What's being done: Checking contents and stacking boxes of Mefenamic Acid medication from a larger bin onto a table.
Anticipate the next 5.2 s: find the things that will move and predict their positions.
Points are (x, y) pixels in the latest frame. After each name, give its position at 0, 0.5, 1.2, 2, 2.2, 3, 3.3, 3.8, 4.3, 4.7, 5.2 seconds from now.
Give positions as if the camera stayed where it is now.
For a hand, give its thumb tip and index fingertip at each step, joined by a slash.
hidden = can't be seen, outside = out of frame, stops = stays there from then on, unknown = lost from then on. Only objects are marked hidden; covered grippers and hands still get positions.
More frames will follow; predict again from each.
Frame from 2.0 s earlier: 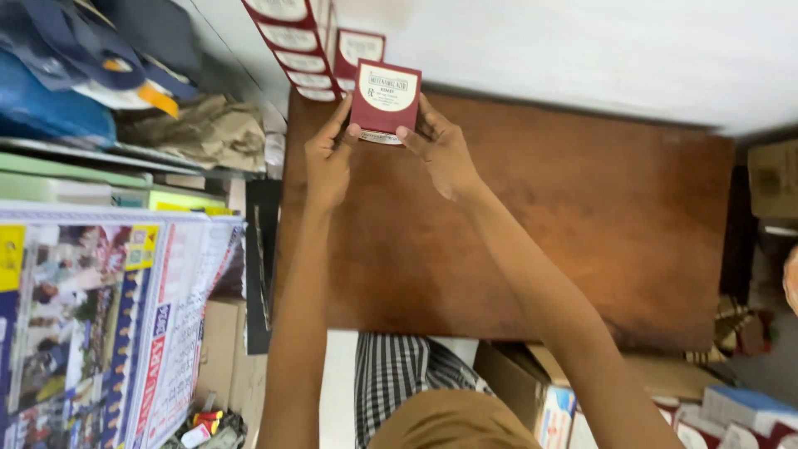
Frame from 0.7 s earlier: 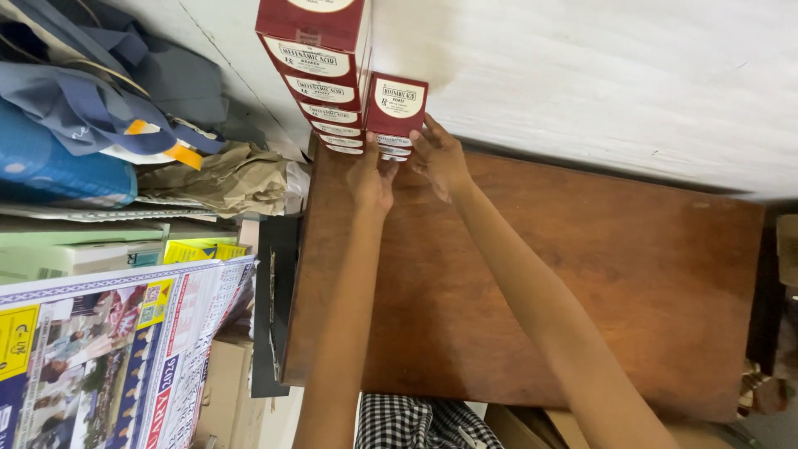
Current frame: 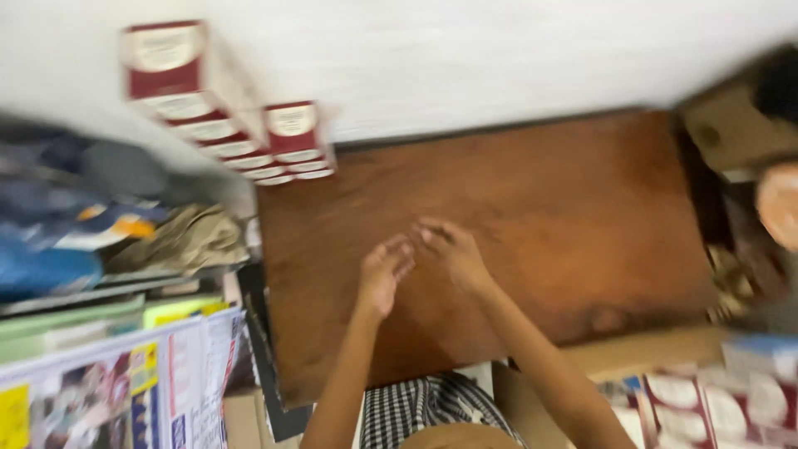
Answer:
maroon and white Mefenamic Acid box: hidden outside (677, 400) outside outside outside outside outside outside outside outside
left hand: (403, 249)/(404, 238) (575, 370)/(576, 363) (636, 398)/(649, 346) outside/(716, 436) outside outside outside outside outside outside outside
right hand: (429, 233)/(422, 221) (588, 409)/(584, 394) outside/(683, 446) outside outside outside outside outside outside outside outside

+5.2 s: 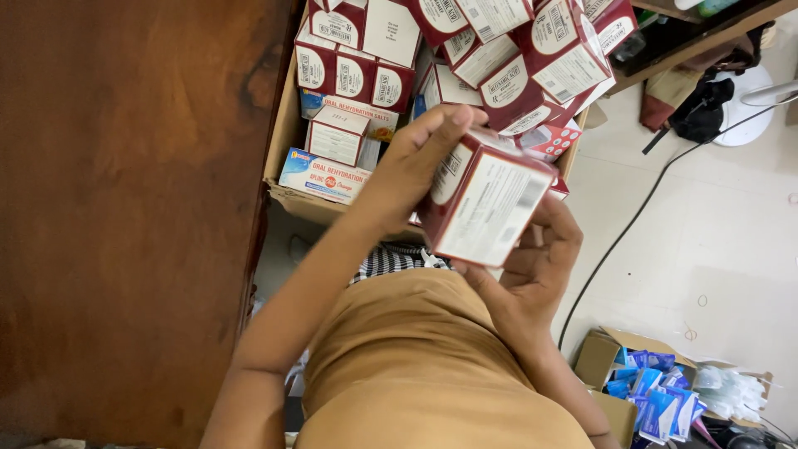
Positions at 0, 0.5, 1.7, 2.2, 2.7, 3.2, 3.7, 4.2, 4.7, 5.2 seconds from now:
maroon and white Mefenamic Acid box: (486, 200) (472, 205) (494, 207) (458, 199) (443, 197) (444, 196) (452, 188) (460, 196) (460, 226) (443, 209)
left hand: (456, 111)/(485, 123) (551, 151)/(506, 177) (451, 200)/(472, 134) (394, 169)/(460, 138) (363, 157)/(462, 123) (361, 161)/(457, 127) (421, 220)/(420, 120) (404, 215)/(393, 139) (415, 207)/(454, 167) (410, 202)/(414, 149)
right hand: (460, 260)/(544, 203) (467, 267)/(525, 217) (478, 239)/(542, 178) (462, 240)/(539, 172) (452, 247)/(523, 178) (453, 248)/(517, 179) (484, 260)/(496, 175) (530, 215)/(500, 166) (516, 193)/(487, 181) (451, 262)/(461, 243)

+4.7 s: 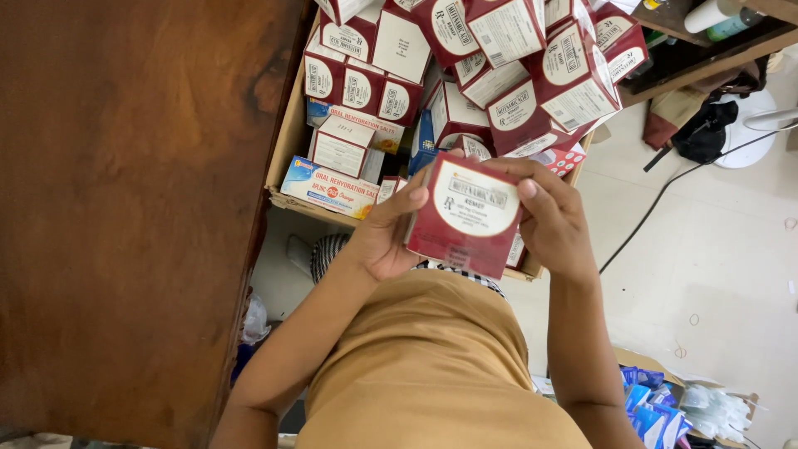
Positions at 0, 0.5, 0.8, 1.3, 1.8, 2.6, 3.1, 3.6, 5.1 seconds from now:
maroon and white Mefenamic Acid box: (464, 215) (453, 196) (449, 200) (455, 201) (445, 179) (449, 184) (425, 186) (418, 207) (431, 222)
left hand: (425, 192)/(461, 154) (423, 187)/(425, 131) (430, 194)/(421, 133) (445, 197)/(431, 131) (433, 175)/(418, 125) (454, 199)/(422, 118) (426, 169)/(405, 148) (394, 178)/(394, 167) (382, 182)/(410, 172)
right hand: (523, 184)/(492, 170) (456, 251)/(470, 233) (459, 249)/(469, 237) (464, 251)/(478, 242) (487, 232)/(489, 237) (486, 245)/(490, 230) (466, 229)/(469, 211) (452, 234)/(457, 220) (468, 214)/(484, 210)

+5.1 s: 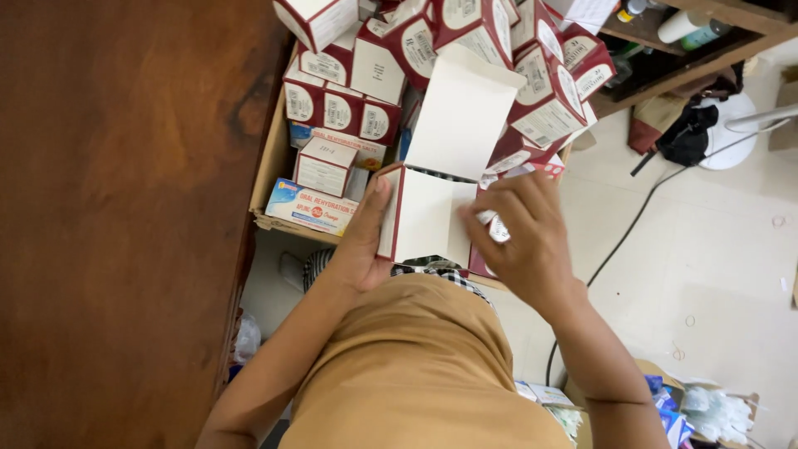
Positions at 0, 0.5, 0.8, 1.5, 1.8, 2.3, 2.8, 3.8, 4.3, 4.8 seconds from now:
maroon and white Mefenamic Acid box: (430, 218) (429, 224) (424, 219) (431, 222) (428, 222) (424, 214) (427, 223) (433, 228) (440, 226) (445, 226)
blister pack of green capsules: hidden hidden hidden hidden (444, 255) (498, 209) (449, 213) (510, 184) (497, 186) (502, 185)
left hand: (379, 182)/(410, 170) (386, 194)/(421, 180) (360, 186)/(417, 179) (382, 188)/(415, 185) (382, 181)/(424, 189) (377, 178)/(412, 181) (399, 188)/(418, 184) (406, 205)/(416, 186) (416, 226)/(404, 176) (435, 271)/(420, 167)
right hand: (467, 209)/(481, 204) (413, 267)/(414, 234) (464, 253)/(468, 238) (458, 263)/(471, 260) (481, 256)/(490, 249) (537, 226)/(545, 223) (450, 249)/(458, 214) (529, 196)/(529, 187) (504, 199)/(502, 189) (505, 200)/(505, 195)

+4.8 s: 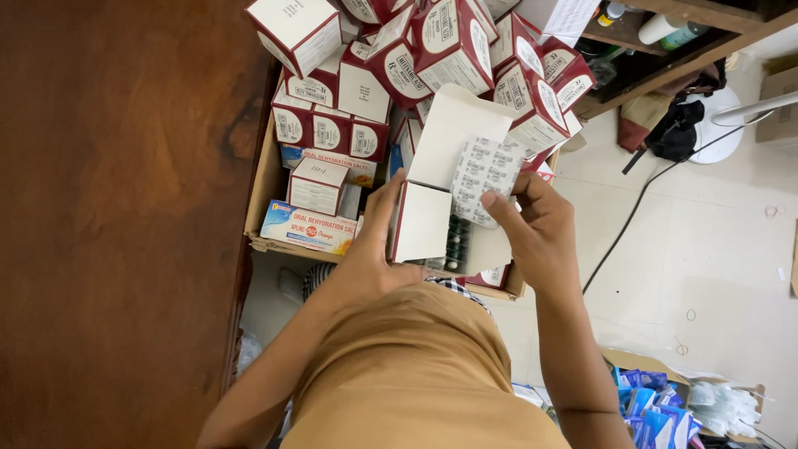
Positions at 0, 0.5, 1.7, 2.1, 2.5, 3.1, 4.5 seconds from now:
maroon and white Mefenamic Acid box: (433, 227) (439, 231) (450, 230) (449, 226) (450, 222) (453, 221) (439, 210)
blister pack of green capsules: (486, 181) (503, 188) (549, 197) (495, 226) (472, 250) (468, 255) hidden
left hand: (426, 273)/(403, 170) (420, 282)/(408, 170) (431, 263)/(416, 179) (434, 260)/(413, 176) (439, 255)/(419, 175) (443, 252)/(423, 179) (411, 229)/(393, 164)
right hand: (491, 195)/(491, 191) (501, 208)/(503, 190) (556, 201)/(573, 137) (491, 237)/(502, 208) (466, 270)/(469, 245) (478, 267)/(471, 244) (501, 254)/(543, 186)

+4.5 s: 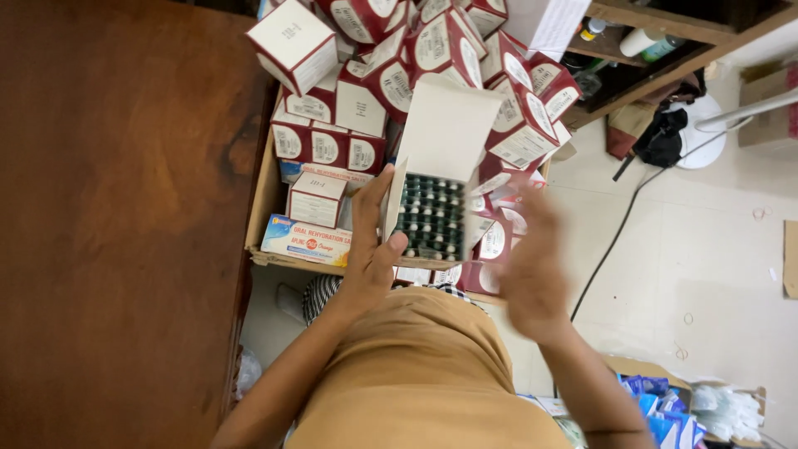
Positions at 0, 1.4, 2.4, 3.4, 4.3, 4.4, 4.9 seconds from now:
maroon and white Mefenamic Acid box: (430, 217) (428, 222) (430, 218) (436, 232) (435, 219) stops
left hand: (404, 235)/(386, 174) (391, 231)/(380, 174) (404, 229)/(376, 168) (390, 229)/(386, 209) (426, 265)/(430, 259) (425, 267)/(428, 264) (413, 267)/(419, 241)
right hand: (489, 255)/(525, 191) (467, 247)/(496, 236) (438, 282)/(445, 266) (460, 253)/(459, 222) (460, 250)/(464, 234) (460, 254)/(465, 235) (461, 259)/(459, 240)

